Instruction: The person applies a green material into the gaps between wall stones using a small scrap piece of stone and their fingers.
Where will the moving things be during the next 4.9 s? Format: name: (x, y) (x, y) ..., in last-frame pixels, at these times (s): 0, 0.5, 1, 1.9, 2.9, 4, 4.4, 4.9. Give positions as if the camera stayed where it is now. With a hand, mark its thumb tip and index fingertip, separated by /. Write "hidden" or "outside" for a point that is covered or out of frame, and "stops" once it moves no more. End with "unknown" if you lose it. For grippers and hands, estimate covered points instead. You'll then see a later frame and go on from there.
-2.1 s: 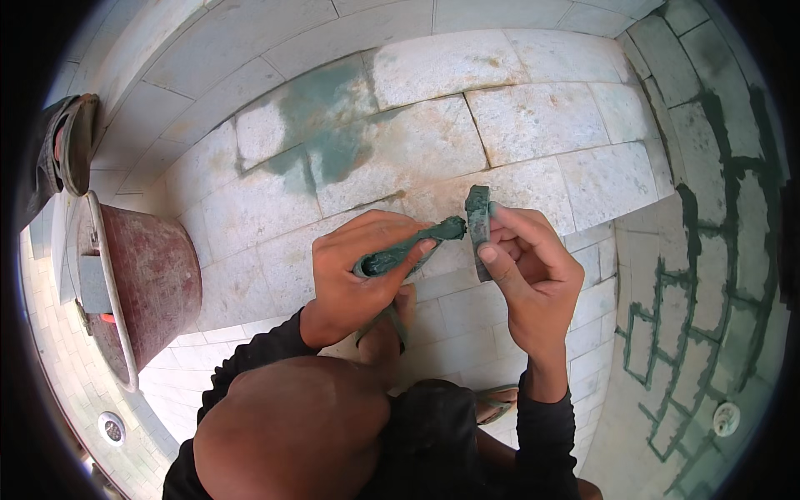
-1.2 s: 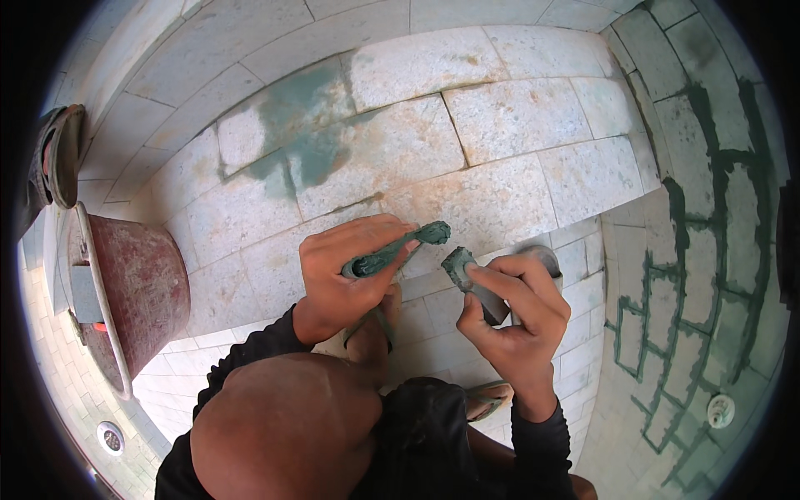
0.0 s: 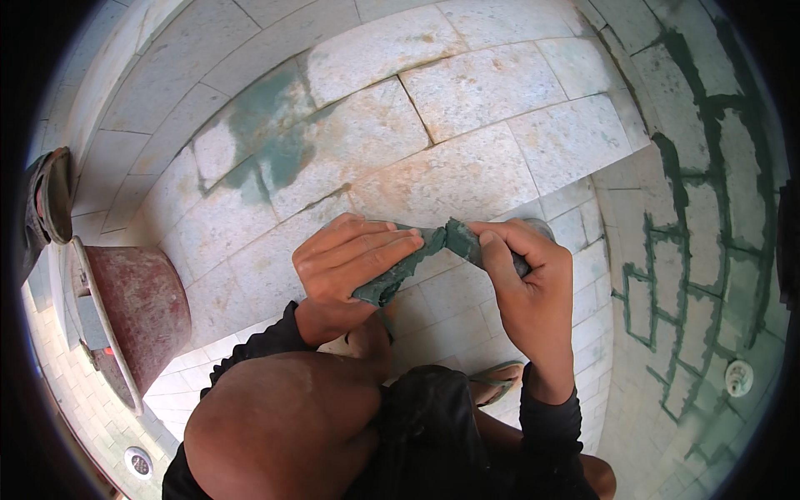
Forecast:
flat holder covered in green grout: (398, 267) (394, 272) (343, 229) (256, 237) (278, 238) (278, 244) (287, 237) (280, 231)
small gray stone scrap: (475, 246) (471, 258) (514, 248) (606, 164) (606, 139) (578, 157) (594, 155) (602, 148)
left hand: (405, 263)/(413, 238) (405, 266)/(414, 243) (351, 222)/(354, 209) (272, 234)/(264, 214) (295, 241)/(289, 212) (290, 244)/(287, 222) (298, 237)/(299, 221) (296, 233)/(288, 213)
right hand: (485, 241)/(475, 229) (477, 258)/(466, 241) (534, 234)/(506, 216) (617, 171)/(607, 161) (617, 154)/(605, 145) (604, 210)/(597, 199) (601, 164)/(594, 150) (605, 154)/(599, 137)

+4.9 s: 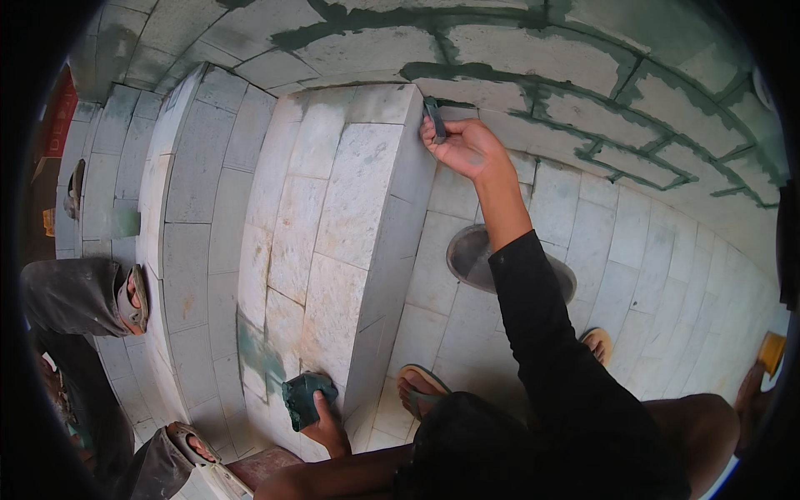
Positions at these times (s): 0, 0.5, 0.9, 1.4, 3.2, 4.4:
small gray stone scrap: (435, 120) (471, 128) (453, 137) (445, 122) (473, 157) (501, 127)
right hand: (440, 121)/(424, 116) (474, 131)/(460, 123) (460, 135)/(448, 133) (451, 123)/(437, 120) (479, 152)/(473, 145) (491, 128)/(510, 127)

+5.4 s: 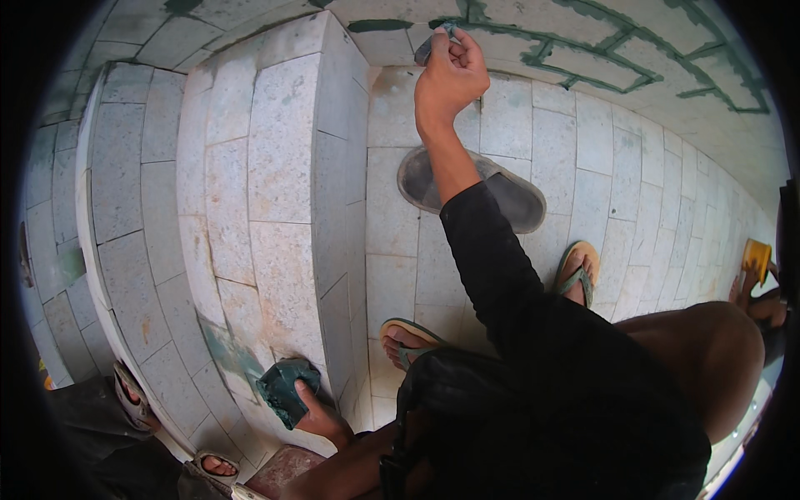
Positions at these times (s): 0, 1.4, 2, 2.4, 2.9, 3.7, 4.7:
flat holder covered in green grout: (288, 390) (287, 390) (287, 394) (295, 390) (298, 372) stops
small gray stone scrap: (434, 44) (398, 46) (382, 58) (399, 91) (300, 323) (293, 335) (280, 350)
left hand: (296, 384)/(282, 385) (293, 384)/(279, 382) (293, 386)/(279, 383) (300, 384)/(288, 377) (303, 364)/(291, 356) (297, 357)/(284, 351) (296, 358)/(284, 350)
right hand: (437, 31)/(447, 28) (409, 31)/(416, 29) (378, 55)/(392, 49) (412, 81)/(392, 79) (309, 324)/(287, 302) (308, 335)/(284, 330) (294, 354)/(267, 348)

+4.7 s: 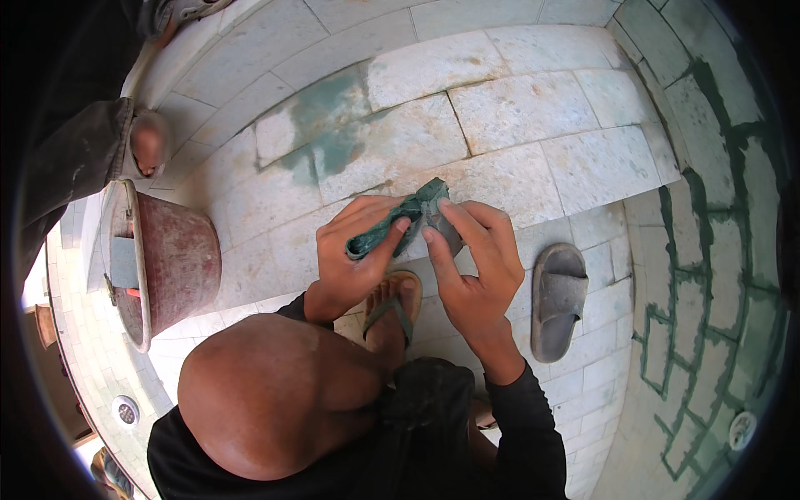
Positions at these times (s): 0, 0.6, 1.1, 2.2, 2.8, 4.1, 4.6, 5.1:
flat holder covered in green grout: (382, 229) (401, 240) (414, 241) (428, 245) (438, 251) (309, 216) stops
small gray stone scrap: (441, 217) (478, 253) (486, 241) (497, 242) (503, 253) (612, 223) (618, 223) (626, 217)
left hand: (403, 223)/(408, 206) (407, 232)/(422, 211) (435, 243)/(433, 217) (415, 258)/(443, 242) (446, 275)/(449, 247) (330, 231)/(317, 207) stops
right hand: (435, 232)/(445, 203) (476, 264)/(475, 238) (496, 242)/(485, 220) (501, 238)/(496, 231) (498, 251)/(502, 250) (620, 229)/(615, 219) (623, 229)/(619, 221) (630, 226)/(627, 217)

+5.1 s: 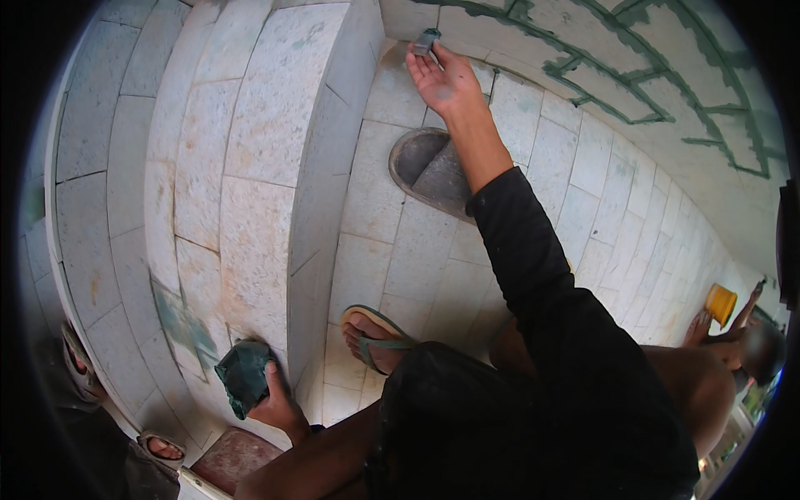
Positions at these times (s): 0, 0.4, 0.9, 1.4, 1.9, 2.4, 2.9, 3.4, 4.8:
small gray stone scrap: (425, 43) (429, 28) (426, 10) (433, 49) (414, 42) (393, 45) (392, 36) (395, 33) (400, 43)
right hand: (437, 42)/(426, 41) (439, 26)/(431, 26) (441, 9)/(430, 11) (440, 49)/(432, 47) (424, 39)/(413, 36) (403, 42)/(390, 40) (404, 35)/(392, 31) (406, 34)/(393, 29) (406, 48)/(394, 38)

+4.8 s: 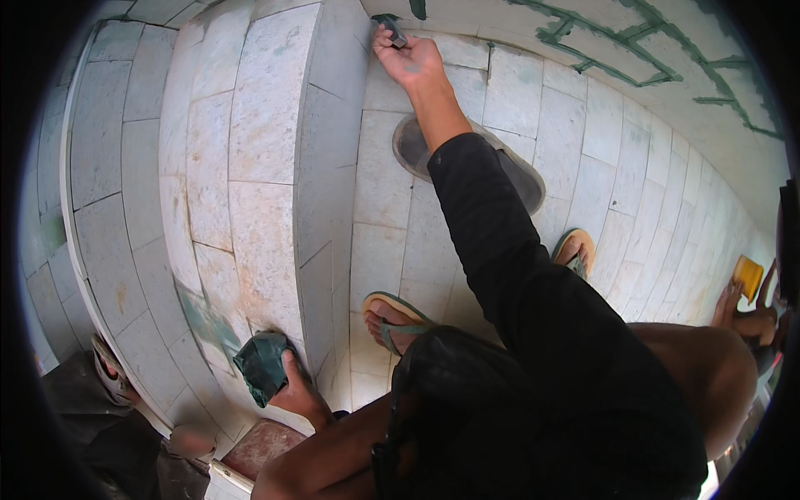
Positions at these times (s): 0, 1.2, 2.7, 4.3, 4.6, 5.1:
flat holder covered in green grout: (262, 365) (266, 368) (272, 337) (283, 332) (276, 344) (280, 360)
small gray stone scrap: (391, 31) (414, 42) (271, 291) (300, 344) (275, 257) (393, 51)
left hand: (283, 354)/(266, 352) (282, 354)/(265, 351) (277, 324)/(263, 319) (306, 342)/(262, 317) (275, 337)/(263, 327) (299, 350)/(276, 345)
right hand: (398, 35)/(385, 26) (425, 43)/(408, 39) (283, 294)/(259, 281) (296, 337)/(290, 338) (277, 230)/(253, 245) (406, 46)/(385, 44)

